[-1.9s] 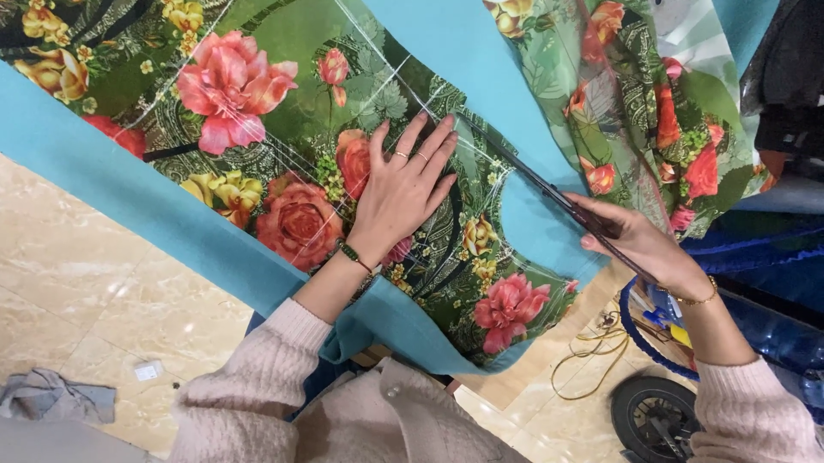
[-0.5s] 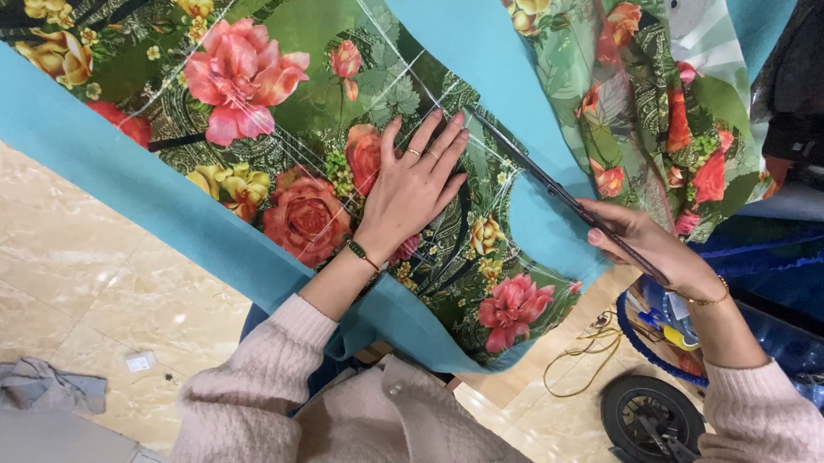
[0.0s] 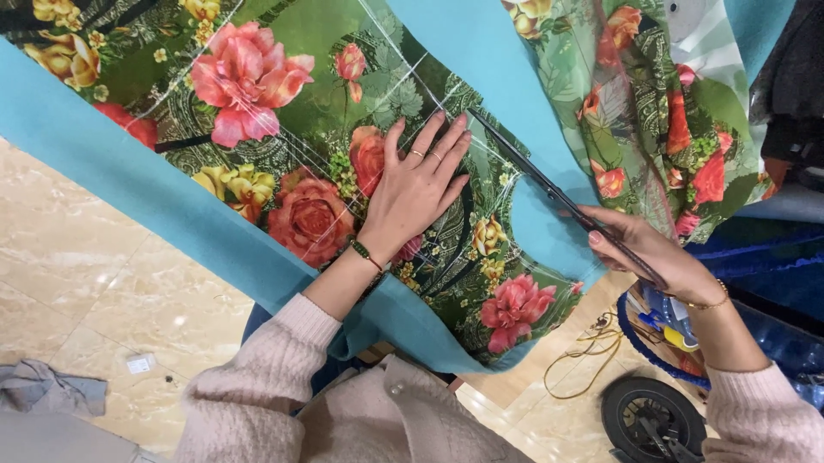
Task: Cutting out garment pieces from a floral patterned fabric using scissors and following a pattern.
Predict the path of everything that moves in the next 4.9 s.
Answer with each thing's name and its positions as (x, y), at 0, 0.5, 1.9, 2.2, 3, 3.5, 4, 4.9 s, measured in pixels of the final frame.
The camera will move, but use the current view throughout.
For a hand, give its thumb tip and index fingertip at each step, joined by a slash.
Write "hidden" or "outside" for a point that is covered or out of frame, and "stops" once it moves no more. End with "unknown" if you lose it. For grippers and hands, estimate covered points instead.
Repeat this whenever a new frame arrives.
large black tailor's scissors: (565, 199) (561, 200) (555, 193) (551, 189) (524, 183) (521, 178) (515, 173) (500, 157)
left hand: (468, 174)/(470, 132) (468, 174)/(470, 134) (481, 186)/(471, 142) (489, 205)/(477, 160) (487, 237)/(482, 190) (434, 323)/(439, 282) (410, 342)/(414, 318) (404, 339)/(405, 318)
right hand: (587, 239)/(562, 212) (573, 233)/(556, 201) (581, 233)/(560, 193) (575, 225)/(549, 191) (533, 218)/(515, 192) (530, 214)/(518, 186) (519, 206)/(511, 175) (507, 194)/(496, 164)

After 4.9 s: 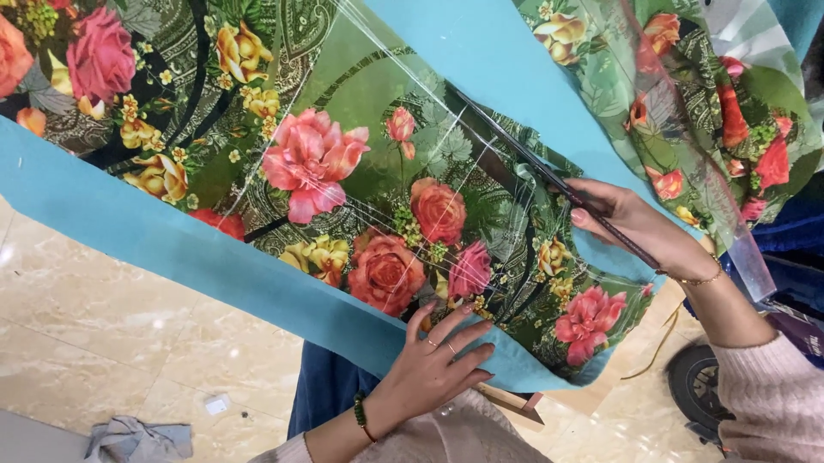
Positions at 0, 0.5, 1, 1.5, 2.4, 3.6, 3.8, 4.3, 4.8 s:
large black tailor's scissors: (554, 180) (544, 173) (539, 169) (528, 162) (513, 154) (486, 127) (486, 129) (479, 123) (470, 113)
left hand: (492, 372)/(489, 352) (486, 372)/(484, 352) (479, 373)/(477, 351) (469, 369)/(468, 350) (446, 362)/(447, 345) (427, 350)/(429, 335) (424, 348)/(425, 333) (418, 343)/(420, 329) (420, 341)/(420, 327)
right hand: (569, 217)/(549, 185) (558, 208)/(538, 177) (553, 205)/(534, 177) (540, 197)/(522, 173) (523, 185)/(501, 163) (494, 157)/(483, 137) (494, 159)/(481, 137) (489, 153)/(478, 130) (475, 146)/(467, 127)

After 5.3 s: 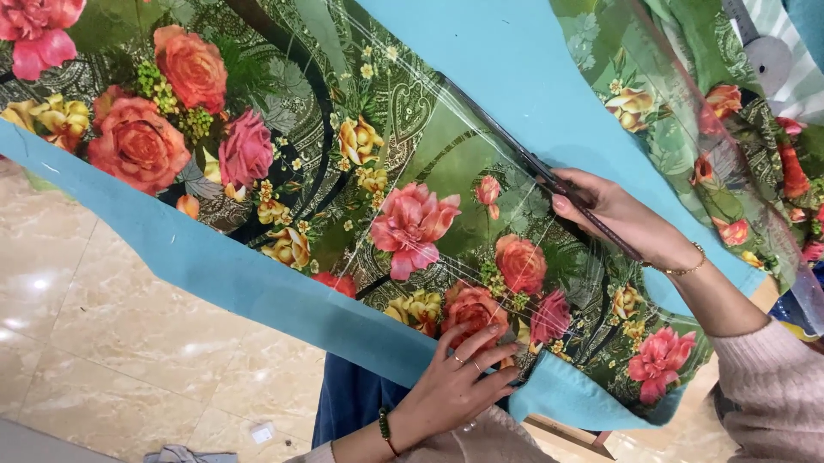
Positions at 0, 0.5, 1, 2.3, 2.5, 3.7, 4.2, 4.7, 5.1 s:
large black tailor's scissors: (543, 171) (534, 164) (532, 161) (526, 154) (521, 151) (495, 126) (479, 114) (465, 102) (463, 99)
left hand: (514, 387)/(516, 372) (510, 386)/(510, 371) (506, 380)/(505, 372) (492, 369)/(497, 354) (339, 276)/(361, 273) outside outside outside outside
right hand: (552, 200)/(533, 179) (545, 192)/(526, 174) (543, 191)/(524, 173) (536, 182)/(515, 165) (529, 176)/(513, 160) (505, 156)/(489, 145) (488, 145)/(477, 125) (471, 131)/(458, 117) (470, 127)/(458, 119)

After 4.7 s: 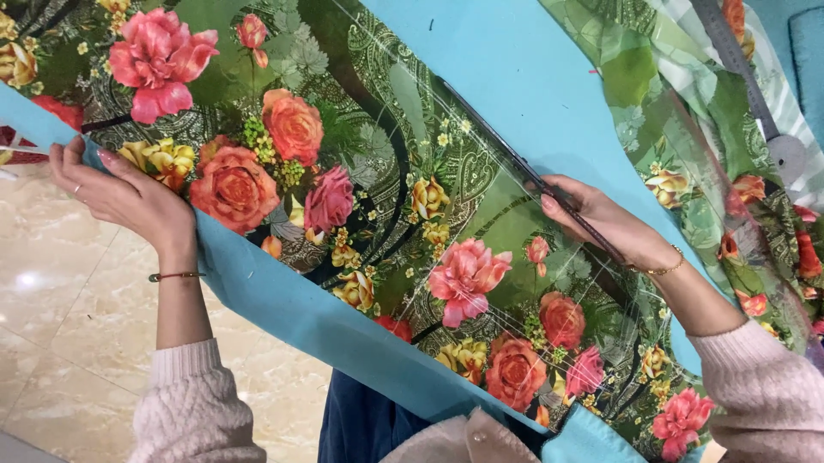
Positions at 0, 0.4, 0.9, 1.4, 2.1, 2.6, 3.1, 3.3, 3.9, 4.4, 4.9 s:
large black tailor's scissors: (533, 176) (532, 173) (517, 160) (504, 147) (488, 132) (483, 127) (470, 116) (468, 113) (460, 102) (440, 85) (433, 78)
right hand: (541, 204)/(522, 186) (540, 200)/(521, 187) (524, 185)/(505, 174) (509, 170)/(491, 164) (493, 154)/(488, 168) (489, 150)/(474, 158) (473, 137)/(469, 148) (472, 133)/(467, 145) (469, 134)/(460, 126) (454, 120)/(444, 113) (443, 108)/(435, 104)

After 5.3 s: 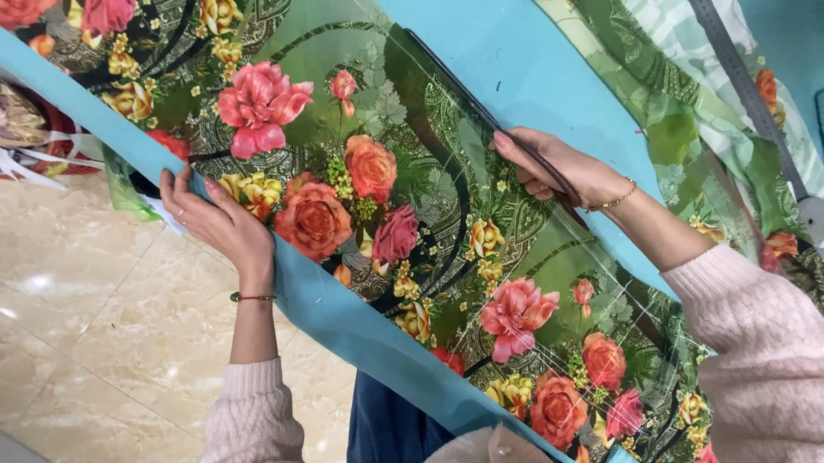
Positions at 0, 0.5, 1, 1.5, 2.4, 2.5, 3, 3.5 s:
large black tailor's scissors: (496, 126) (488, 118) (477, 113) (475, 111) (460, 98) (457, 96) (500, 87) (695, 300)
left hand: (205, 180)/(189, 170) (230, 177)/(203, 159) (403, 175)/(379, 156) (406, 184)/(380, 163) (413, 202)/(387, 178) (413, 203)/(388, 179) (418, 211)/(396, 187) (526, 193)/(522, 189)
right hand: (496, 138)/(494, 153) (486, 127)/(486, 144) (472, 121)/(473, 138) (468, 120)/(473, 134) (449, 105)/(459, 120) (449, 106)/(458, 118) (504, 94)/(494, 108) (695, 338)/(654, 313)

